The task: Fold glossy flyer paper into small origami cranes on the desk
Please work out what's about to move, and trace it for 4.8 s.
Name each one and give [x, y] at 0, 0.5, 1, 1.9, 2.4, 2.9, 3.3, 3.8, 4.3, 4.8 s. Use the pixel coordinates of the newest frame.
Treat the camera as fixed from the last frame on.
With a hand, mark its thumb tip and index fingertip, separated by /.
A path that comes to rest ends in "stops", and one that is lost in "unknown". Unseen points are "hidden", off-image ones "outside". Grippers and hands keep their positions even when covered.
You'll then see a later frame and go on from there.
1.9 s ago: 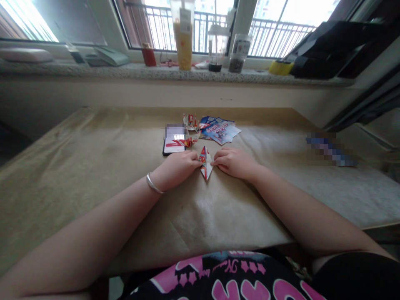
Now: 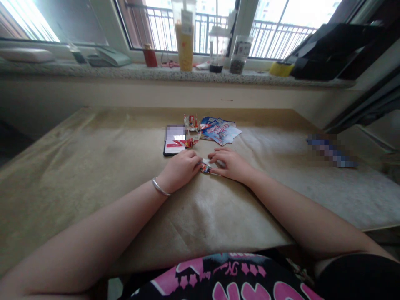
left hand: [202, 165]/[201, 164] [201, 165]/[199, 163] [204, 169]/[202, 162] [202, 163]/[206, 159] [203, 166]/[206, 170] [204, 172]/[208, 175] [204, 170]/[206, 173] [203, 171]/[211, 172] [201, 168]/[208, 168] [204, 166]/[205, 164]
right hand: [210, 171]/[209, 166] [211, 170]/[209, 168] [211, 170]/[210, 163] [213, 168]/[210, 157] [216, 167]/[212, 169] [218, 173]/[211, 174] [216, 167]/[211, 170] [213, 169]/[208, 166] [211, 167]/[210, 162] [210, 168]/[209, 156]

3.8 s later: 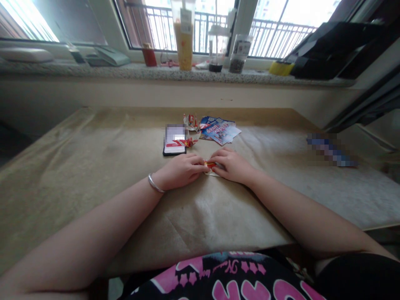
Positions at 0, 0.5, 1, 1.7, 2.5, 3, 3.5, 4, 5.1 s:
left hand: [202, 171]/[210, 172] [200, 167]/[207, 168] [203, 165]/[204, 163] [201, 164]/[204, 151] [203, 164]/[206, 167] [201, 167]/[205, 168] [200, 168]/[203, 168] [194, 169]/[203, 169] [160, 143]/[166, 136]
right hand: [212, 168]/[207, 165] [210, 167]/[209, 161] [209, 167]/[208, 155] [211, 163]/[211, 162] [213, 166]/[206, 167] [214, 167]/[207, 169] stops

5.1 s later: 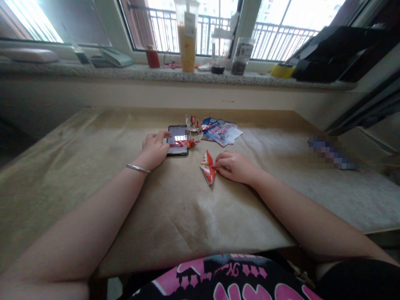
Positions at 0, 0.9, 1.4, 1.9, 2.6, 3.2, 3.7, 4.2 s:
left hand: [165, 144]/[170, 137] [196, 168]/[207, 169] [202, 172]/[210, 173] [204, 173]/[210, 172] [205, 171]/[206, 172] stops
right hand: [217, 168]/[213, 170] [219, 168]/[213, 169] [213, 177]/[212, 165] [216, 171]/[210, 165] [216, 172]/[211, 171] [212, 172]/[211, 173] stops

